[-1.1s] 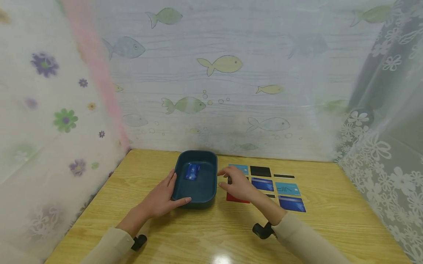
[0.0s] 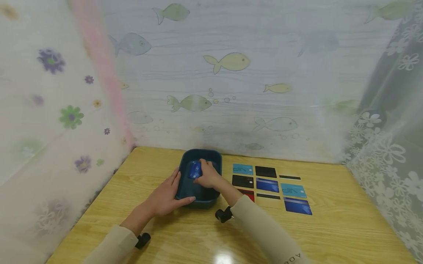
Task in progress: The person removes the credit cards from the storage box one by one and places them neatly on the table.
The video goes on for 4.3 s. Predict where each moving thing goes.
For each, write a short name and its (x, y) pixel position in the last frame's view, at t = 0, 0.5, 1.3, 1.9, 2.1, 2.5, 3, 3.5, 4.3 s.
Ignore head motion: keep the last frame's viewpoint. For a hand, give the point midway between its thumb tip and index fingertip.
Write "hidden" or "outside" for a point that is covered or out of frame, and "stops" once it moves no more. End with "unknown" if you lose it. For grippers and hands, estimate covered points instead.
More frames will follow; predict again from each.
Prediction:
blue credit card: (196, 170) (195, 169) (195, 174) (195, 174) (194, 173) (197, 170) (209, 179) (215, 185) (226, 186)
right hand: (195, 170) (197, 168) (196, 172) (199, 169) (197, 167) (198, 163) (209, 171) (216, 177) (228, 183)

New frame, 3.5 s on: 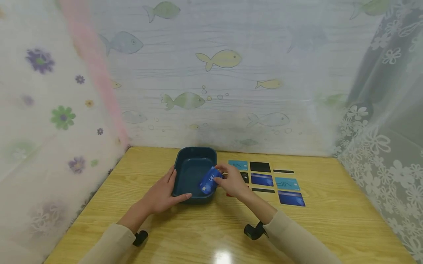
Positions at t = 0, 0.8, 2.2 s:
blue credit card: (210, 181) (221, 182) (237, 209)
right hand: (212, 174) (223, 179) (240, 205)

